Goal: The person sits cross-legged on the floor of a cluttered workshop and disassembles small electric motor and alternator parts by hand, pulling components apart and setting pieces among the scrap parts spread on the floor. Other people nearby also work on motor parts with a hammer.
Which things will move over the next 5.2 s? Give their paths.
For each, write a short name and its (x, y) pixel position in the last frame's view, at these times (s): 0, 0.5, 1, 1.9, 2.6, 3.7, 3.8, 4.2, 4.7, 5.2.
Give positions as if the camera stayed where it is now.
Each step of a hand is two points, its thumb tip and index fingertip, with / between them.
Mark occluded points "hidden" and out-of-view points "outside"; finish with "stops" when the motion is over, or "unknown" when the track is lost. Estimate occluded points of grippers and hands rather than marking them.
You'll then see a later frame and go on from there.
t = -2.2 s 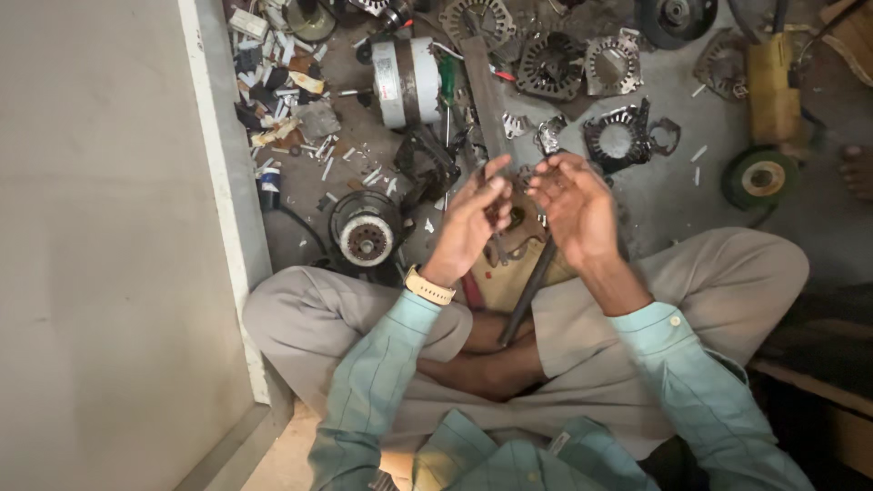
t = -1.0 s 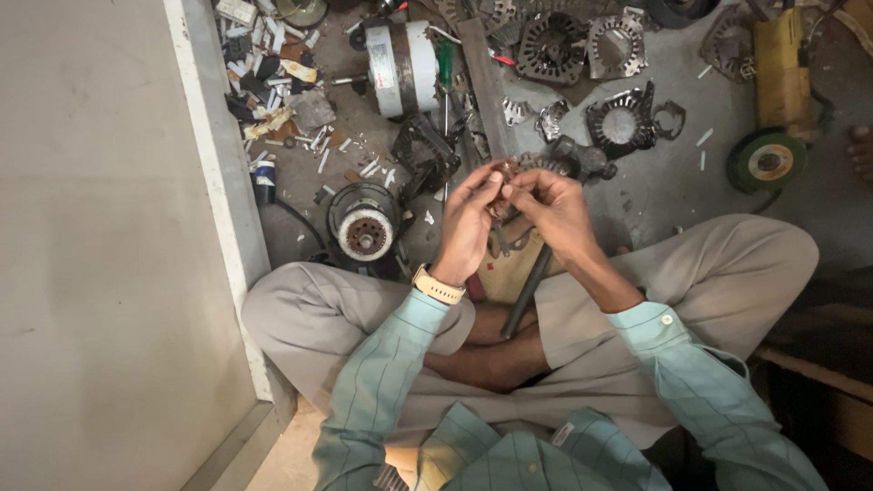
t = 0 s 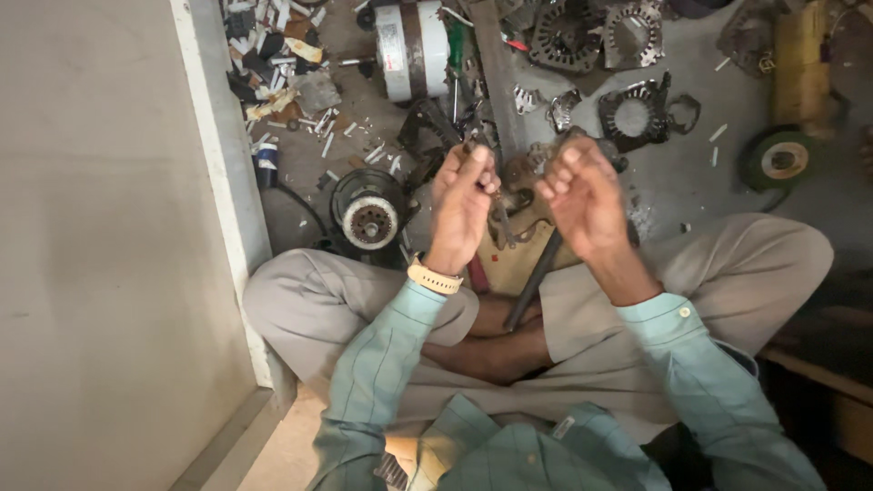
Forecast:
copper wire bundle: (480, 161) (488, 184) (484, 184) (487, 191) (479, 181) (515, 202) (489, 189) (486, 196) (493, 204) (508, 218)
thin copper wire strand: hidden (530, 162) (526, 169) (523, 175) (519, 197) (528, 167) (522, 169) (517, 183) (518, 177) (530, 190)
left hand: (479, 154)/(477, 153) (513, 178)/(494, 182) (514, 177)/(494, 180) (515, 179)/(499, 186) (514, 196)/(490, 193) (504, 197)/(515, 170) (502, 193)/(513, 165) (512, 190)/(515, 194) (496, 189)/(500, 165) (503, 197)/(518, 181)
right hand: (573, 156)/(574, 158) (539, 175)/(539, 173) (535, 176)/(539, 172) (520, 185)/(526, 179) (524, 201)/(511, 177) (537, 173)/(536, 151) (539, 184)/(575, 126) (527, 198)/(522, 178) (533, 184)/(533, 167) (522, 203)/(518, 189)

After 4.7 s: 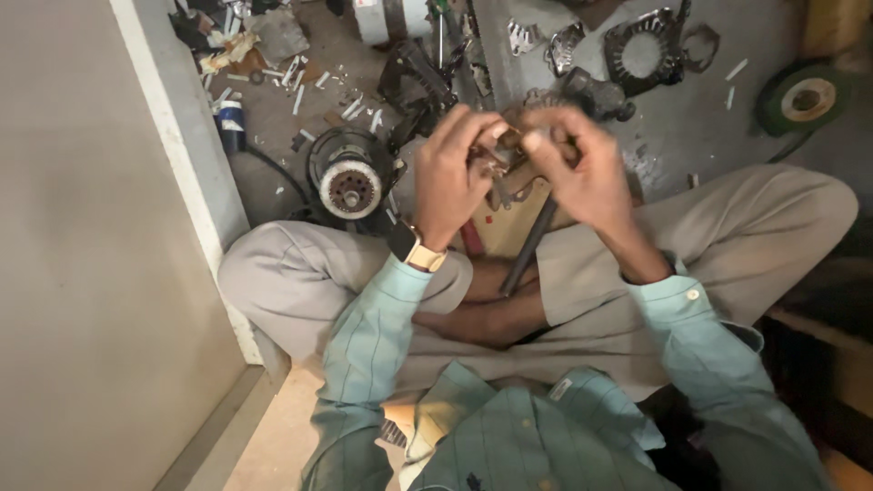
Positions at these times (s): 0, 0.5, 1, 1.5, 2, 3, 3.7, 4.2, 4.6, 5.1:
copper wire bundle: (486, 165) (502, 182) (490, 167) (481, 161) (506, 179) (506, 190) (500, 189) (488, 181) (478, 176) (500, 196)
thin copper wire strand: (513, 132) (527, 148) (524, 145) (519, 139) (522, 140) (531, 143) (526, 137) (530, 135) (523, 154) (531, 144)
left hand: (488, 148)/(493, 120) (496, 157)/(514, 139) (510, 150)/(504, 136) (504, 139)/(500, 131) (497, 151)/(509, 130) (511, 155)/(517, 135) (514, 181)/(509, 137) (524, 142)/(518, 125) (519, 153)/(514, 147) (520, 168)/(520, 136)
right hand: (530, 139)/(530, 120) (518, 161)/(514, 145) (534, 153)/(536, 144) (537, 140)/(532, 118) (522, 143)/(516, 137) (531, 151)/(527, 154) (542, 137)/(538, 154) (539, 138)/(537, 138) (531, 160)/(539, 156) (540, 145)/(529, 159)

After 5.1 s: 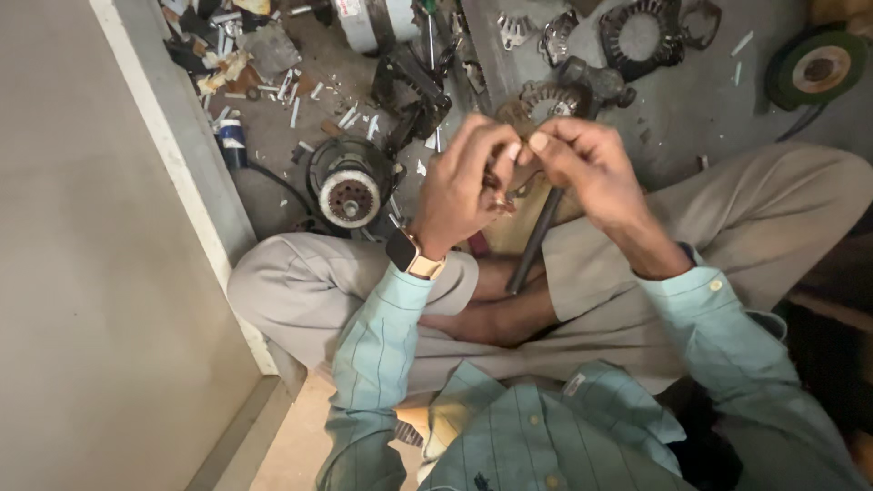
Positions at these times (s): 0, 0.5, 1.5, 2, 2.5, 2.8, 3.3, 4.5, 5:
copper wire bundle: (496, 195) (468, 184) (476, 185) (494, 195) (472, 180) (487, 185) (472, 176) (484, 178) (473, 165)
thin copper wire strand: (525, 140) (512, 142) (511, 125) (521, 139) (508, 126) (519, 129) (511, 125) (517, 127) (519, 128)
left hand: (515, 165)/(512, 134) (500, 140)/(493, 137) (487, 133)/(480, 124) (506, 145)/(498, 126) (492, 130)/(483, 122) (504, 137)/(496, 126) (493, 127)/(487, 122) (500, 133)/(490, 120) (499, 128)/(495, 124)
right hand: (535, 140)/(526, 155) (524, 143)/(547, 91) (545, 132)/(548, 78) (534, 148)/(533, 142) (526, 140)/(538, 109) (541, 132)/(542, 120) (523, 140)/(528, 106) (537, 133)/(541, 110) (580, 94)/(529, 112)

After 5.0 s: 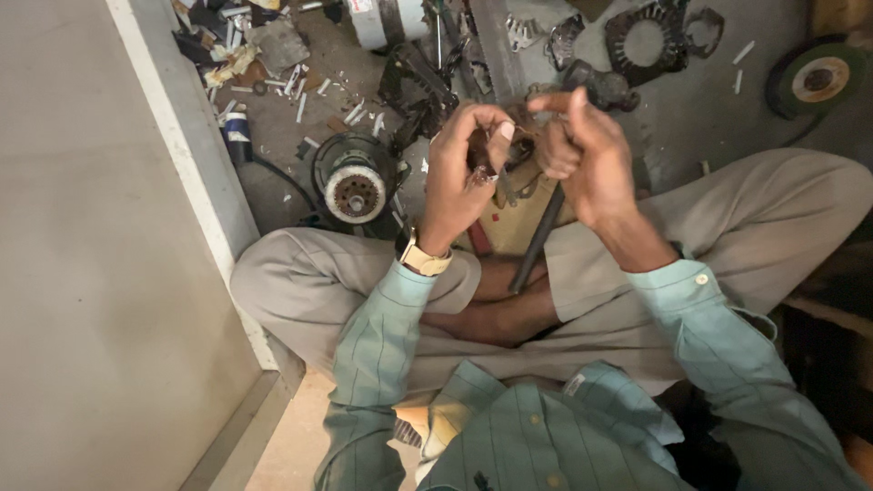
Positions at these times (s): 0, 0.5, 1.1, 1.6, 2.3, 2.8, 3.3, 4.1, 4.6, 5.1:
copper wire bundle: (480, 164) (497, 167) (499, 163) (496, 164) (459, 147) (474, 148) (472, 150) (496, 157) (572, 69) (503, 101)
thin copper wire strand: (527, 128) (526, 147) (534, 135) (537, 132) (520, 119) (523, 122) (525, 135) hidden hidden hidden
left hand: (507, 127)/(503, 124) (513, 170)/(509, 143) (514, 153)/(519, 127) (534, 141)/(527, 132) (505, 134)/(507, 125) (516, 135)/(521, 125) (513, 144)/(522, 137) (507, 159)/(518, 141) (512, 129)/(520, 124) (486, 116)/(491, 101)
right hand: (587, 97)/(537, 113) (583, 88)/(503, 103) (549, 120)/(528, 80) (546, 120)/(532, 73) (532, 125)/(526, 105) (534, 126)/(531, 115) (529, 138)/(518, 110) (503, 169)/(497, 138) (601, 80)/(611, 67) (512, 143)/(518, 115)

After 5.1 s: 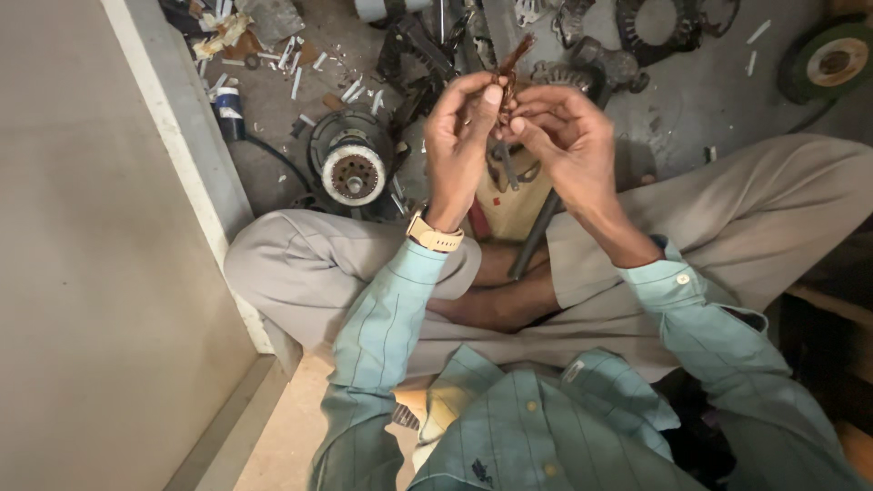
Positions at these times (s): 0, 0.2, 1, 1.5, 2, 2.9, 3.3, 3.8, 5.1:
copper wire bundle: (509, 79) (520, 84) (536, 103) (532, 132) (504, 95) (466, 66) (504, 134) hidden hidden
thin copper wire strand: hidden hidden hidden hidden (533, 108) (571, 119) (588, 74) (552, 82) (570, 118)
left hand: (491, 94)/(496, 79) (500, 99)/(507, 87) (522, 111)/(524, 95) (527, 114)/(531, 100) (498, 95)/(503, 79) (471, 77)/(469, 65) (507, 136)/(508, 126) (506, 102)/(504, 87) (544, 142)/(552, 138)
right hand: (516, 124)/(524, 94) (516, 125)/(530, 92) (544, 97)/(544, 89) (543, 107)/(544, 104) (538, 118)/(537, 112) (609, 110)/(610, 108) (639, 63)/(641, 66) (587, 73)/(593, 76) (626, 60)/(621, 57)

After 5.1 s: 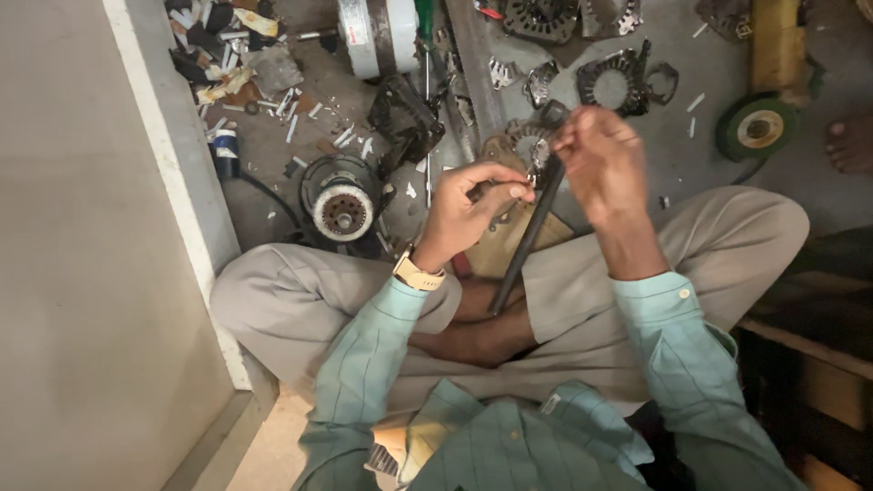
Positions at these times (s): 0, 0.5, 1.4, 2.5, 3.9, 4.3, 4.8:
thin copper wire strand: (540, 166) (512, 163) hidden (526, 148) (500, 161) (499, 158) (495, 146)
left hand: (518, 186)/(525, 183) (504, 176)/(513, 172) (469, 163)/(480, 156) (489, 164)/(499, 160) (484, 153)/(494, 143) (481, 155)/(492, 147) (466, 149)/(474, 138)
right hand: (586, 120)/(582, 117) (527, 154)/(519, 147) (523, 158)/(527, 117) (577, 119)/(573, 111) (507, 169)/(511, 158) (511, 168)/(510, 158) (523, 151)/(518, 141)

